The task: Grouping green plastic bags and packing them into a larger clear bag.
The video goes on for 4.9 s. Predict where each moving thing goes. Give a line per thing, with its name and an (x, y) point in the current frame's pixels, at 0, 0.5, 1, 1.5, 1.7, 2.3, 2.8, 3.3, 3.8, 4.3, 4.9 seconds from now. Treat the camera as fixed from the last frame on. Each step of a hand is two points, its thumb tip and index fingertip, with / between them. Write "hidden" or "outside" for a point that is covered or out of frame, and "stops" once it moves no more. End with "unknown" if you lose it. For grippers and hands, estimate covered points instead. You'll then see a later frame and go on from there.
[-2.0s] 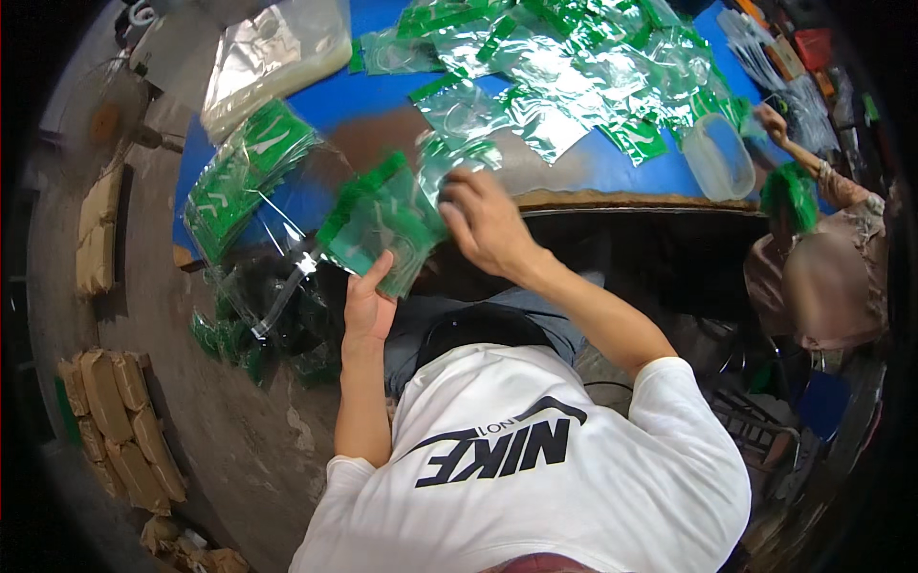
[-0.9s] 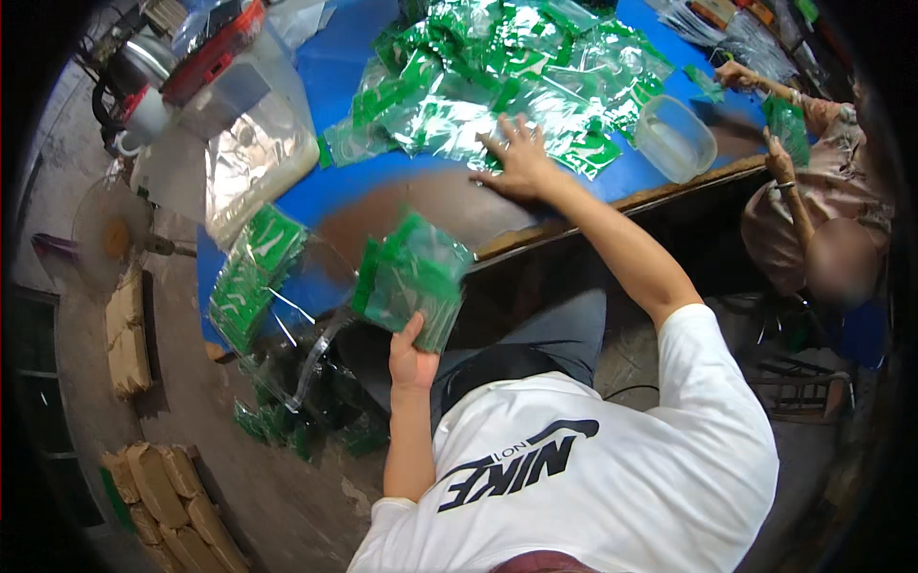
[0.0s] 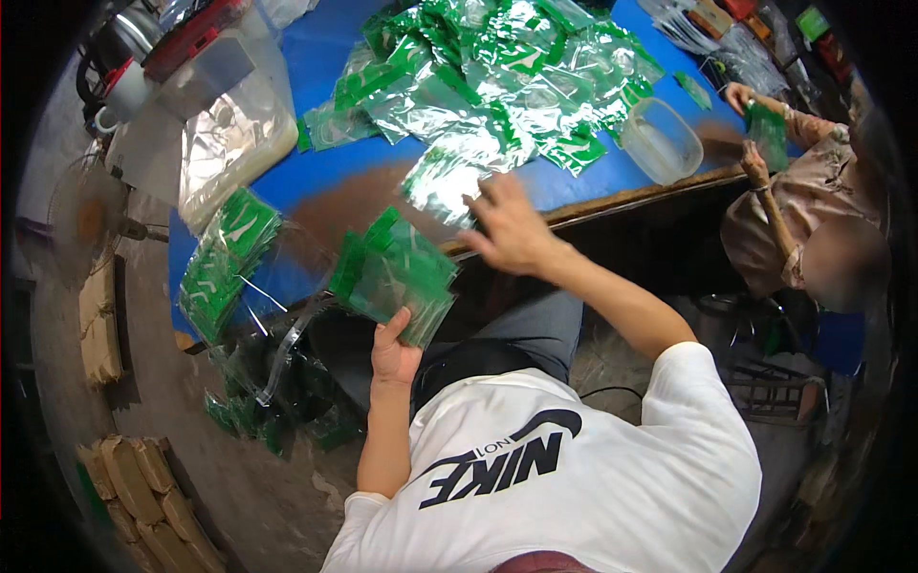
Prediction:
stack of green plastic bags: (393, 275) (366, 288) (388, 284) (371, 294) (362, 297) (356, 289) (348, 301) (374, 296) (377, 297) (366, 289) (366, 282)
small green and clear bag: (446, 183) (409, 223) hidden hidden hidden hidden hidden hidden hidden hidden hidden
small green and clear bag: (495, 143) (495, 143) (452, 184) (414, 202) (408, 230) hidden hidden hidden hidden hidden hidden
small green and clear bag: hidden (401, 160) (401, 160) (401, 160) (401, 160) (401, 160) (363, 223) hidden hidden hidden hidden
small green and clear bag: hidden hidden (403, 108) (403, 108) (403, 108) (403, 108) (403, 108) (374, 190) hidden hidden hidden
small green and clear bag: hidden hidden hidden hidden hidden (350, 83) (350, 83) (350, 83) (366, 89) (391, 125) (369, 260)
left hand: (407, 311)/(400, 283) (382, 322)/(373, 292) (403, 318)/(395, 291) (374, 337)/(370, 307) (361, 346)/(360, 315) (368, 324)/(372, 295) (361, 337)/(350, 309) (385, 329)/(381, 306) (392, 330)/(383, 307) (379, 332)/(367, 304) (383, 314)/(377, 290)
right hand: (465, 232)/(471, 193) (421, 264)/(425, 246) (436, 250)/(436, 228) (448, 256)/(448, 205) (440, 256)/(435, 236) (381, 282)/(368, 251) (378, 238)/(395, 249) (429, 237)/(414, 193) (361, 127)/(374, 91) (429, 124)/(422, 126) (424, 246)/(409, 217)

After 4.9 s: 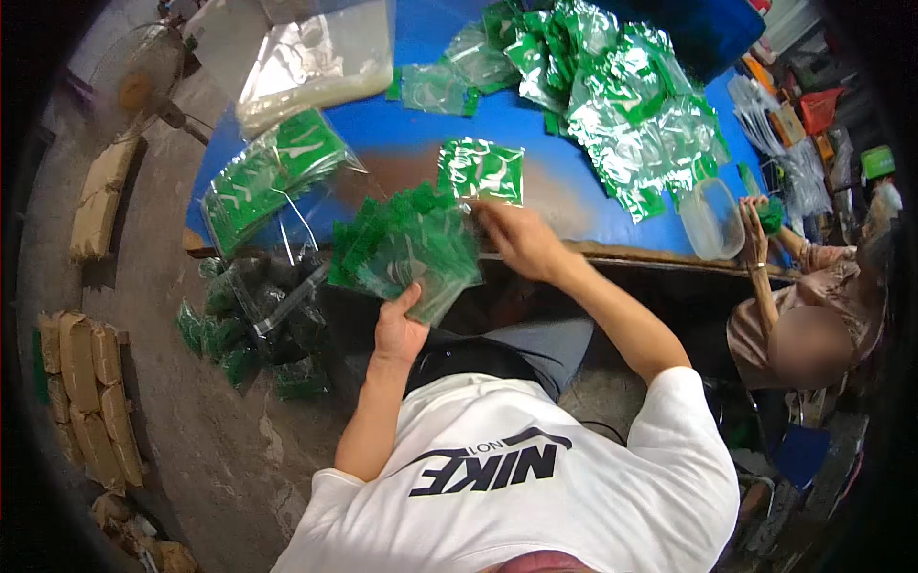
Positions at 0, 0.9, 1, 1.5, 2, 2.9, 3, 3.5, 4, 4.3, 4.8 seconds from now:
stack of green plastic bags: (409, 251) (425, 166) (454, 168) (452, 169) (447, 188) (391, 272) (381, 277) (394, 264) (394, 262) (420, 246) (384, 274)
small green and clear bag: (483, 172) (483, 172) (483, 172) (483, 172) (483, 172) (447, 198) (455, 210) hidden hidden hidden hidden
small green and clear bag: (435, 89) (435, 89) (435, 89) (435, 89) (435, 89) (435, 89) (435, 89) (444, 155) hidden hidden hidden
small green and clear bag: hidden hidden hidden hidden hidden (528, 150) (528, 150) (528, 150) (456, 189) hidden hidden
small green and clear bag: hidden hidden hidden hidden hidden (474, 82) (474, 82) (474, 82) (474, 82) (479, 87) (449, 172)
left hand: (416, 287)/(415, 262) (442, 234)/(431, 197) (442, 199)/(421, 155) (463, 221)/(412, 138) (462, 233)/(450, 203) (378, 315)/(396, 290) (375, 317)/(389, 288) (388, 309)/(396, 274) (394, 304)/(394, 271) (417, 299)/(408, 265) (375, 338)/(373, 296)
right hand: (481, 236)/(475, 204) (482, 218)/(508, 132) (475, 215)/(501, 139) (461, 219)/(475, 161) (462, 231)/(462, 161) (434, 239)/(442, 188) (436, 260)/(443, 215) (456, 178)/(459, 150) (447, 191)/(454, 208) (458, 89)/(473, 94) (479, 192)/(459, 187)

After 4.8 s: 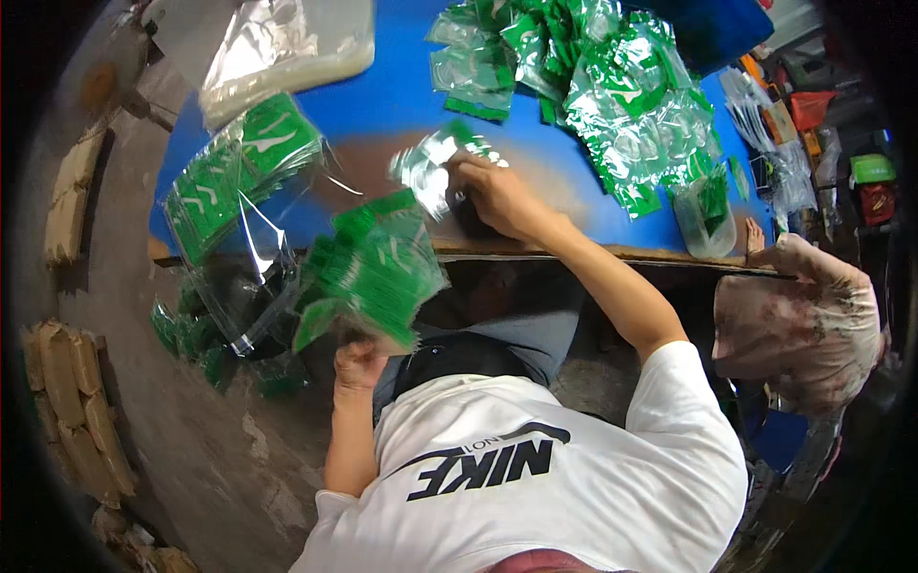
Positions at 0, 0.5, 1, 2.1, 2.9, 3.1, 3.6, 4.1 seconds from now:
stack of green plastic bags: (370, 275) (398, 262) (399, 267) (368, 295) (445, 149) (448, 157) (431, 156) (480, 161)
small green and clear bag: (473, 79) (444, 101) (449, 270) hidden hidden hidden hidden hidden
small green and clear bag: hidden (497, 106) (497, 106) (504, 215) hidden hidden hidden hidden
left hand: (364, 346)/(358, 298) (393, 321)/(379, 281) (390, 317)/(392, 280) (349, 309)/(391, 276) (435, 198)/(433, 148) (447, 196)/(430, 127) (428, 186)/(424, 143) (484, 218)/(469, 155)
right hand: (475, 187)/(453, 182) (413, 140)/(425, 101) (453, 217)/(445, 232) (477, 233)/(476, 223) (465, 217)/(505, 129) (464, 206)/(504, 128) (444, 214)/(469, 141) (477, 224)/(487, 153)

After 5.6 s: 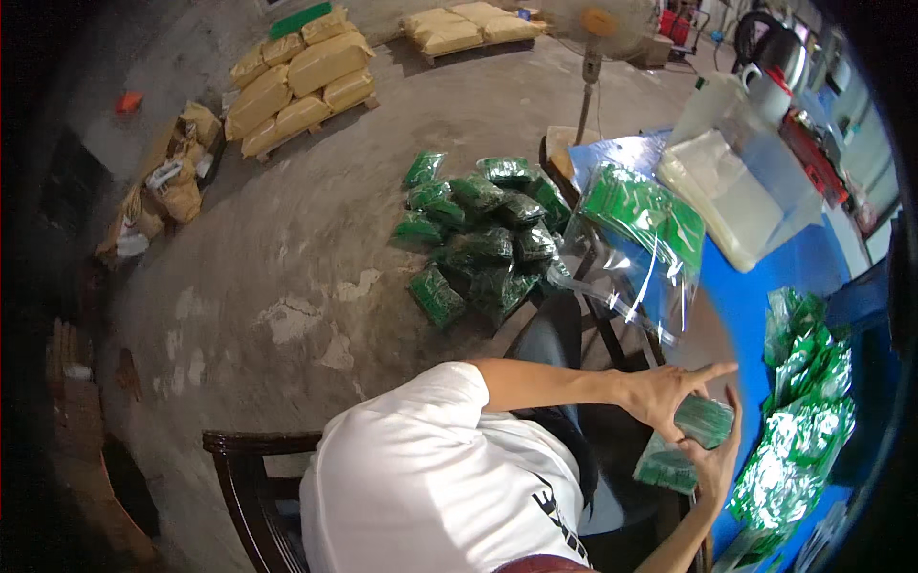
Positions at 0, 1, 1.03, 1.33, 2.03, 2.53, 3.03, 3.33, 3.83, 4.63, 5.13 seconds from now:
stack of green plastic bags: (684, 441) (665, 367) (664, 364) (657, 344) (664, 315) (676, 292) (683, 269) (687, 260) (695, 282) (696, 280) (713, 293)
large clear packing bag: (638, 236) (638, 236) (644, 228) (635, 226) (663, 236) (686, 261) (675, 261) (674, 275) (678, 292) (675, 301) (690, 314)
left hand: (677, 442)/(725, 366) (627, 288)/(646, 273) (631, 288)/(649, 272) (639, 276)/(638, 271) (666, 259)/(668, 253) (719, 290)/(723, 284) (732, 285)/(736, 263) (639, 226)/(640, 216) (658, 255)/(658, 224) (686, 238)/(688, 240) (702, 244)/(699, 254)
right hand: (677, 443)/(732, 388) (695, 363)/(680, 351) (697, 361)/(681, 346) (681, 331)/(670, 318) (678, 299)/(662, 293) (681, 248)/(662, 242) (716, 295)/(698, 273) (701, 259)/(682, 246) (712, 304)/(697, 312) (718, 301)/(702, 316) (729, 306)/(713, 323)

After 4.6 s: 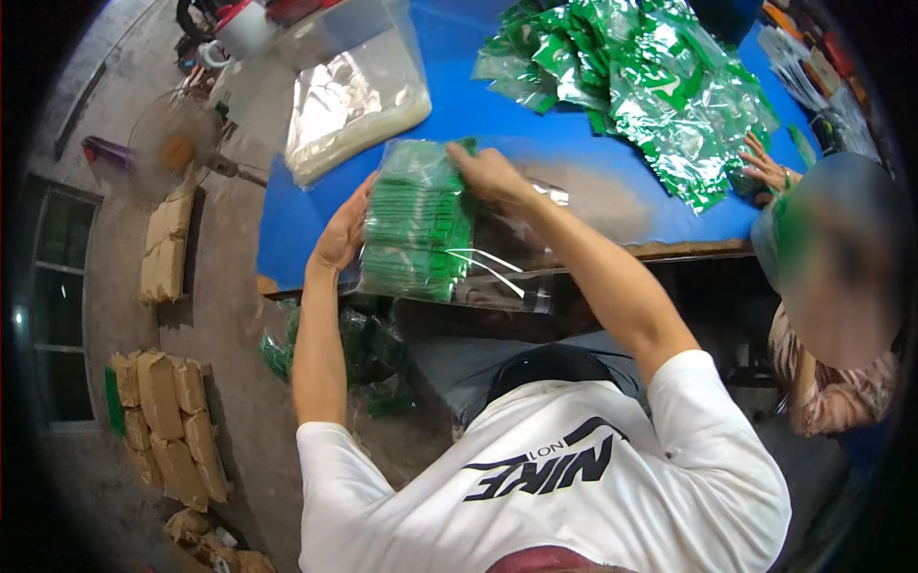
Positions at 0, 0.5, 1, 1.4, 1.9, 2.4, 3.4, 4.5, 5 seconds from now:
stack of green plastic bags: (420, 183) (440, 167) (430, 175) (454, 179) (454, 179) hidden hidden hidden hidden
large clear packing bag: (430, 222) (449, 209) (434, 218) (445, 225) (444, 225) (366, 227) (358, 236) stops
thick stack of green plastic bags: (762, 224) (762, 224) (762, 224) (762, 224) (763, 211) (732, 115) (556, 162) (560, 186) (565, 207)
left hand: (362, 193)/(378, 174) (379, 167)/(400, 162) (355, 194)/(371, 183) (385, 170)/(368, 140) (446, 227)/(440, 173) (435, 218)/(385, 136) (545, 206)/(527, 159) (549, 227)/(530, 163) (554, 228)/(535, 172)
right hand: (461, 152)/(475, 171) (466, 147)/(483, 168) (471, 219)/(476, 232) (512, 252)/(517, 233) (737, 210)/(758, 202) (742, 124)/(740, 102) (545, 212)/(561, 142) (573, 194)/(571, 88) (573, 188)/(536, 121)

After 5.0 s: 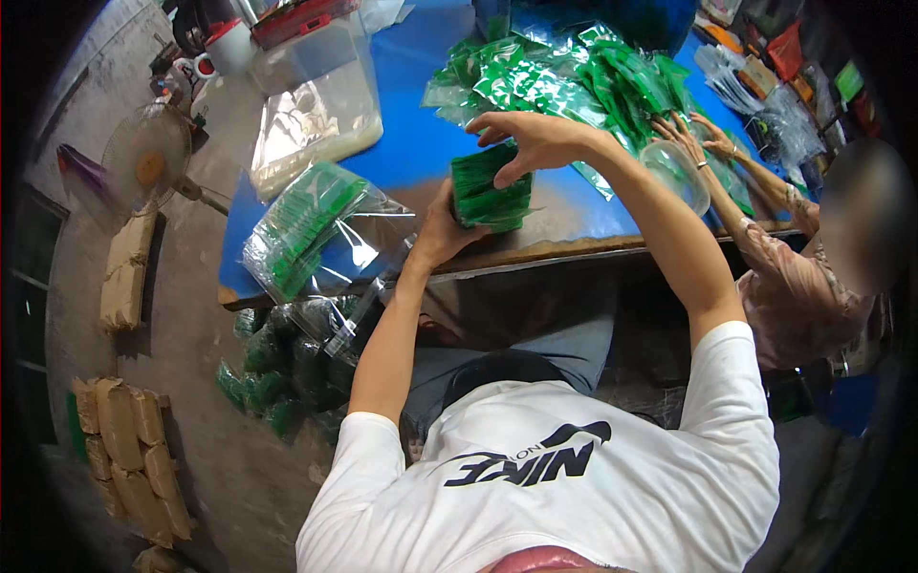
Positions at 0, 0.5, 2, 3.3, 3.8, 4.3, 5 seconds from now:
large clear packing bag: (316, 239) (316, 239) (316, 239) (321, 218) (332, 224) (342, 227) (375, 217)
thick stack of green plastic bags: (491, 188) (495, 190) (454, 195) (388, 228) (375, 243) (364, 202) (361, 185)
left hand: (489, 226)/(470, 178) (492, 222)/(471, 177) (411, 189)/(427, 174) (310, 229)/(307, 221) (337, 223)/(336, 217) (367, 192)/(355, 177) (297, 194)/(323, 185)
right hand: (501, 182)/(468, 130) (509, 178)/(477, 131) (456, 230)/(511, 165) (385, 224)/(385, 227) (363, 230)/(392, 218) (356, 202)/(349, 200) (376, 186)/(414, 170)

